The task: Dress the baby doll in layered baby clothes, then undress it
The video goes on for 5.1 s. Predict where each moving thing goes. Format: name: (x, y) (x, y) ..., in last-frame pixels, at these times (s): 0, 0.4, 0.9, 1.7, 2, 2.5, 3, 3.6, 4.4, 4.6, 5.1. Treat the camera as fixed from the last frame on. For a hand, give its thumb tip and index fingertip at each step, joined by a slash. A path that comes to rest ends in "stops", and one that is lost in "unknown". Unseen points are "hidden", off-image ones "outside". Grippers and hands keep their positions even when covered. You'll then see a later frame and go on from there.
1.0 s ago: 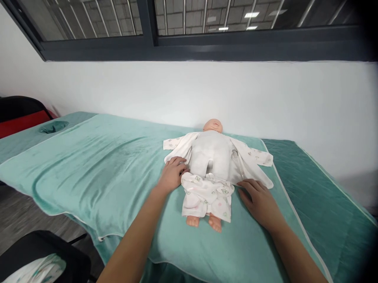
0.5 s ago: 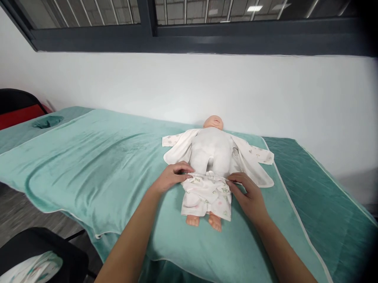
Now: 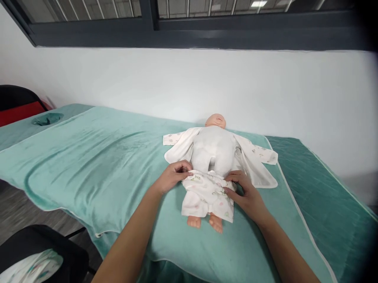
white patterned baby pants: (208, 194) (208, 194) (207, 193) (209, 175) (209, 178) (209, 180) (208, 179) stops
left hand: (192, 175)/(190, 174) (193, 173)/(189, 173) (190, 168)/(189, 169) (193, 144)/(191, 146) (194, 146)/(192, 148) (195, 151)/(194, 150) (195, 150)/(197, 145) (196, 148)/(196, 145) (195, 149)/(198, 147) (196, 150)/(199, 148) (201, 148)/(204, 145)
right hand: (225, 188)/(225, 182) (226, 187)/(230, 184) (226, 188)/(231, 188) (228, 150)/(232, 158) (229, 160)/(232, 167) (232, 162)/(231, 166) (228, 163)/(226, 159) (230, 170)/(233, 175) (230, 159)/(234, 163) (229, 158)/(231, 157) (228, 156)/(231, 155)

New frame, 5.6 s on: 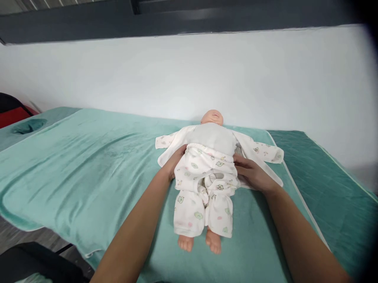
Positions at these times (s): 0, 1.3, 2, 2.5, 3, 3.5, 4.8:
white patterned baby pants: (206, 186) (209, 185) (209, 185) (213, 187) stops
right hand: (230, 166)/(224, 164) (229, 160)/(232, 155) (225, 160)/(229, 148) (229, 156)/(232, 149) (228, 157)/(230, 150) (234, 156)/(236, 150) (223, 144)/(229, 148)

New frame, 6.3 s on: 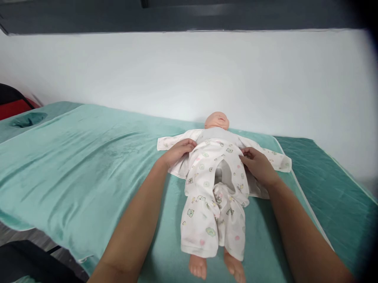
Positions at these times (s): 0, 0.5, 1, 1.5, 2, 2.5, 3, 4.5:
left hand: (194, 151)/(197, 148) (194, 146)/(195, 145) (197, 146)/(196, 148) (202, 147)/(204, 150) (198, 148)/(201, 146) (200, 157)/(205, 148) (205, 153)/(208, 146) unknown
right hand: (238, 156)/(239, 156) (237, 157)/(236, 154) (235, 159)/(234, 153) (232, 156)/(228, 151) (234, 156)/(231, 150) (233, 161)/(230, 150) (230, 155)/(228, 149) (237, 152)/(231, 148)

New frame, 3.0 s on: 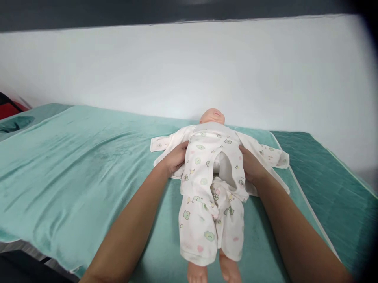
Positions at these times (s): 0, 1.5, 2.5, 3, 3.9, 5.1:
right hand: (226, 153)/(223, 147) (232, 150)/(227, 146) (235, 144)/(232, 145) (236, 144)/(233, 142) (220, 144)/(224, 138) (224, 130)/(219, 129)

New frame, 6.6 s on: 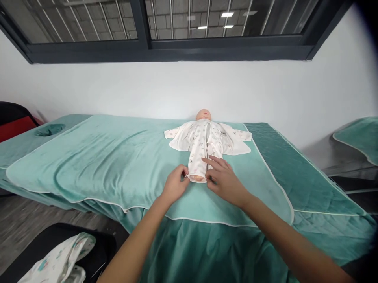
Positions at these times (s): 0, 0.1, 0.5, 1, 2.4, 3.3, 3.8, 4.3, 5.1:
white patterned baby pants: (205, 145) (205, 146) (207, 143) (208, 137) (206, 137) (205, 139) (207, 146) (210, 145) (209, 142)
left hand: (188, 177)/(188, 175) (187, 176)/(190, 172) (211, 171)/(213, 168) (216, 165)/(218, 165) (198, 118)/(198, 119) (197, 118)/(194, 121) (191, 130)/(194, 124) (193, 151)/(196, 145) (202, 150)/(203, 147)
right hand: (210, 179)/(208, 182) (214, 176)/(212, 177) (222, 174)/(221, 174) (223, 165)/(225, 168) (208, 117)/(209, 120) (211, 120)/(212, 123) (216, 125)/(212, 123) (217, 151)/(212, 144) (216, 152)/(212, 152)

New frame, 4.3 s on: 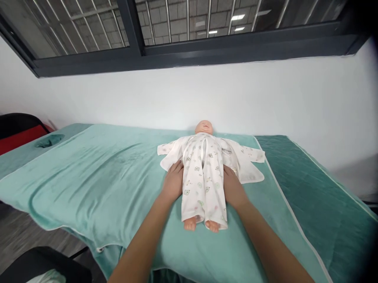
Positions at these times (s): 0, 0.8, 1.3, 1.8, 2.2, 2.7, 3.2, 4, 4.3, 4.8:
white patterned baby pants: (204, 178) (202, 175) (205, 170) (207, 173) (203, 177) stops
white long-sleeved baby shirt: (227, 154) (227, 155) (230, 154) (229, 155) (229, 156) (229, 157) (228, 157) (229, 160) (228, 159) (213, 153)
left hand: (187, 177)/(191, 167) (197, 179)/(199, 173) (197, 175)/(201, 168) (193, 171)/(193, 171) (185, 176)/(186, 180) (179, 174)/(183, 177) (173, 171)/(179, 172) (169, 163)/(167, 158) (168, 159)/(166, 160) (167, 145)/(167, 152)
right hand: (218, 180)/(212, 168) (215, 181)/(211, 179) (216, 176)/(213, 171) (214, 178)/(211, 171) (230, 186)/(225, 191) (233, 181)/(225, 180) (204, 212)/(198, 212) (247, 173)/(252, 171) (246, 173)/(251, 179) (205, 167)/(208, 173)

